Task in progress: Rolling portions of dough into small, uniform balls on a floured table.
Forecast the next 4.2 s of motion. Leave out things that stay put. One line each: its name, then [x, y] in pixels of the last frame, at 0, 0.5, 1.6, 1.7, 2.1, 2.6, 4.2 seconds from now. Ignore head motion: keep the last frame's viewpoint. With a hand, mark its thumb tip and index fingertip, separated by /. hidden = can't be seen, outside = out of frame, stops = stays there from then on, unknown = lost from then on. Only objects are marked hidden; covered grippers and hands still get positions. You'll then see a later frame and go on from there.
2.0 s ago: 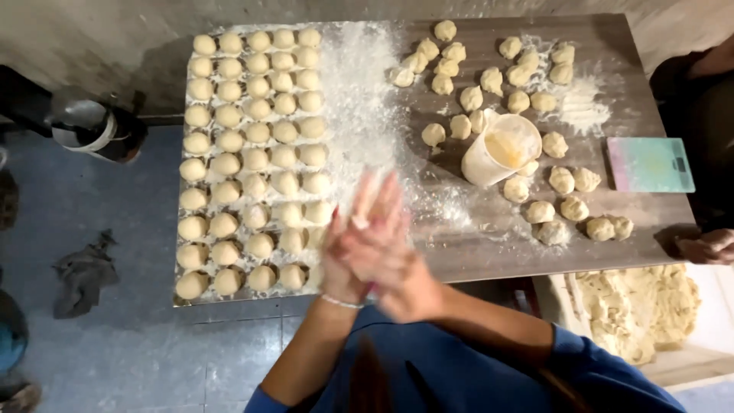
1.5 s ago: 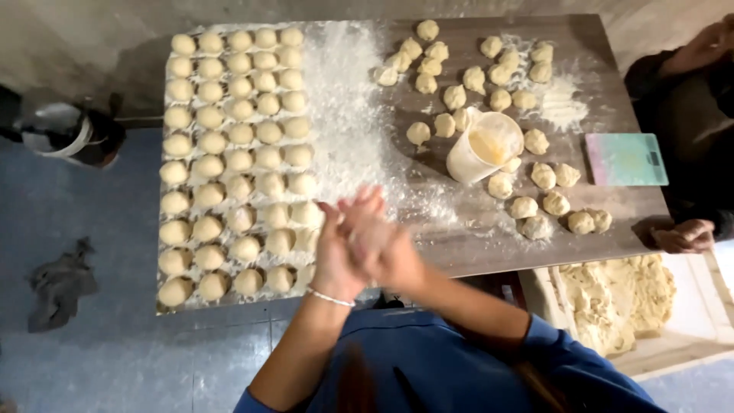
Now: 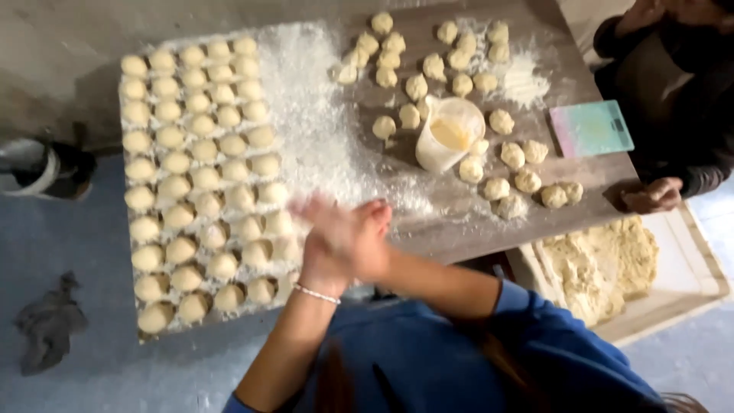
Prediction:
dough ball: hidden hidden [328, 237] [323, 239] [313, 237] [325, 232] [325, 232]
dough ball: [344, 73] [344, 73] [344, 73] [344, 73] [344, 73] [344, 73] [342, 102]
left hand: [323, 202]/[360, 185] [320, 198]/[358, 184] [162, 280]/[192, 255] [166, 285]/[197, 262] [171, 283]/[199, 264] [190, 266]/[216, 253] unknown
right hand: [328, 224]/[310, 196] [328, 260]/[303, 248] [324, 248]/[329, 229] [318, 247]/[325, 232] [315, 253]/[307, 228] [331, 294]/[320, 261] [355, 98]/[342, 98]

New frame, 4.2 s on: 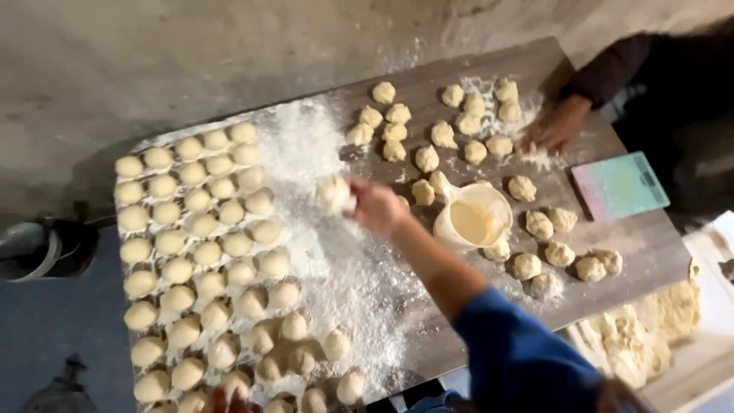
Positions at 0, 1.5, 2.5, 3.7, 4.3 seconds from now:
dough ball: [334, 194] [348, 361] [373, 368] hidden hidden
right hand: [348, 189]/[333, 187] [363, 338]/[350, 302] [381, 336]/[369, 310] outside [372, 406]/[353, 376]

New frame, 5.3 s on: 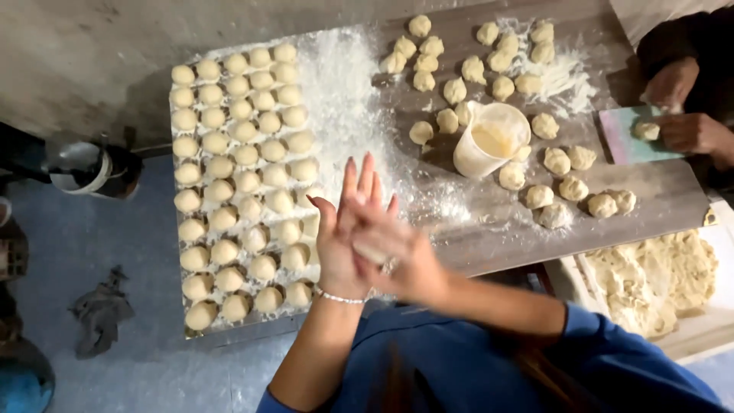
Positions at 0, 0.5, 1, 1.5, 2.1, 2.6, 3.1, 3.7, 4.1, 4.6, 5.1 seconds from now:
dough ball: [372, 249] [377, 264] [367, 269] [343, 217] stops
dough ball: [421, 132] [421, 132] [421, 132] [421, 132] [416, 134] [370, 180] [384, 238] [380, 243] [373, 242] [361, 232] [363, 234]
left hand: [326, 202]/[364, 166] [343, 223]/[383, 194] [320, 234]/[354, 212] [272, 272]/[280, 266] [299, 268]/[282, 247] [325, 248]/[329, 232] [385, 248]/[390, 231] [388, 245]/[387, 217] [378, 251]/[383, 232] [365, 246]/[374, 236] [364, 237]/[368, 227]
right hand: [363, 249]/[351, 225] [375, 260]/[366, 221] [362, 276]/[353, 235] [339, 222]/[340, 202] [386, 153]/[401, 129] [369, 188]/[364, 172] [390, 242]/[378, 226] [392, 246]/[383, 229] [386, 244]/[383, 232] [369, 239]/[366, 211] [376, 248]/[361, 199]

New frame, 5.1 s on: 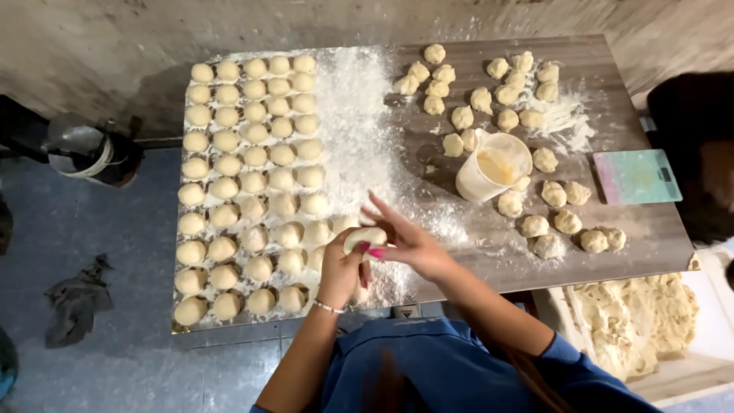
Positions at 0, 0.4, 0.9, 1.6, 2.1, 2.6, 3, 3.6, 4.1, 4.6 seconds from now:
dough ball: [364, 240] [341, 226] [360, 228] [356, 248] [355, 255] [354, 262] [353, 267] hidden hidden [340, 258]
left hand: [365, 243]/[369, 233] [350, 235]/[349, 206] [363, 250]/[369, 216] [370, 257]/[361, 223] [298, 240]/[339, 213] [299, 227]/[346, 204] [296, 223]/[335, 200] [313, 228]/[347, 195] [354, 232]/[389, 212] [287, 238]/[302, 226]
right hand: [378, 252]/[368, 203] [354, 248]/[347, 221] [365, 237]/[364, 209] [373, 278]/[356, 241] [351, 279]/[321, 252] [330, 272]/[313, 237] [330, 258]/[316, 228] [343, 286]/[334, 275] [358, 273]/[343, 262] [335, 260]/[332, 235]

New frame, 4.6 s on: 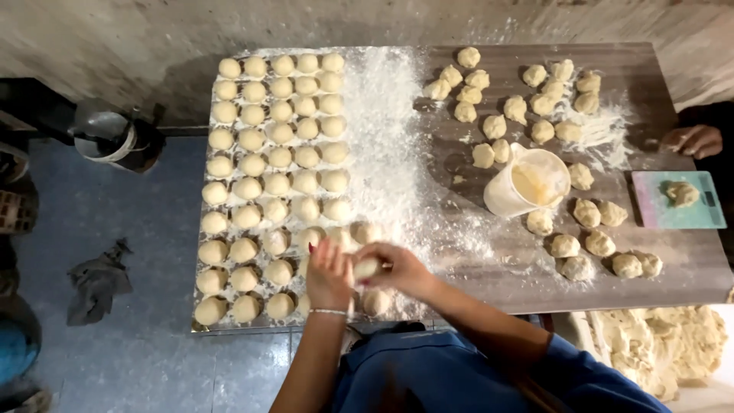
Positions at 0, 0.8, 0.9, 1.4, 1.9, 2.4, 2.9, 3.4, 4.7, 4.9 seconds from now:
dough ball: [366, 268] [370, 203] stops
plastic measuring jug: [526, 182] [526, 182] [526, 182] [516, 192] [551, 226] [545, 238] stops
dough ball: [578, 268] [578, 268] [578, 268] [578, 268] [578, 268] [582, 259] [477, 203] [421, 221] [411, 240] [410, 246]
left hand: [314, 248]/[329, 234] [313, 277]/[319, 265] [325, 275]/[316, 251] [388, 257]/[387, 243] [410, 257]/[408, 238] [398, 256]/[398, 242] [466, 229]/[464, 208] [425, 238]/[428, 211] [429, 253]/[437, 225] [394, 246]/[431, 215]
right hand: [364, 276]/[361, 248] [370, 202]/[375, 181] [416, 194]/[433, 172] [510, 217]/[511, 218] [554, 253]/[561, 241] [590, 260]/[608, 250] [502, 222]/[509, 198] [440, 225]/[436, 212] [432, 242]/[433, 202] [430, 293]/[420, 264]

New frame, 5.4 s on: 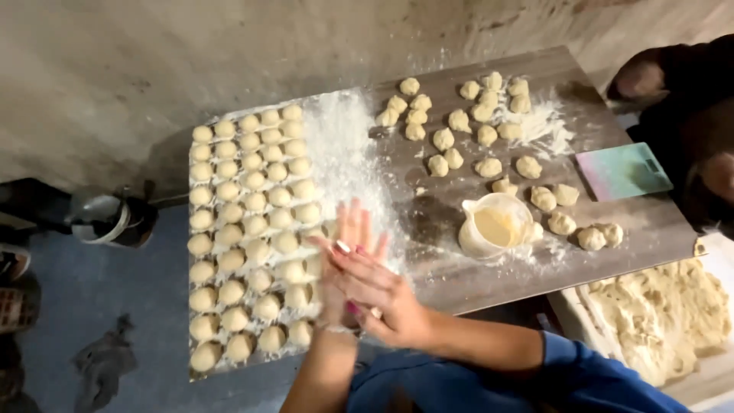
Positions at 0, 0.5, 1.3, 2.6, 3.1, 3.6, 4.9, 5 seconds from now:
dough ball: [371, 263] [369, 276] hidden [329, 197] stops
dough ball: [387, 117] [387, 117] [387, 117] [387, 117] [391, 114] [326, 236] [376, 244] [374, 256]
left hand: [321, 237]/[364, 211] [323, 237]/[366, 209] [347, 246]/[381, 218] [245, 304]/[257, 309] unknown
right hand: [363, 280]/[340, 252] [368, 277]/[360, 269] [365, 282]/[353, 265] [326, 205]/[326, 189] [388, 105]/[400, 109] [333, 231]/[330, 213] [373, 248]/[363, 227] [377, 249]/[368, 255]

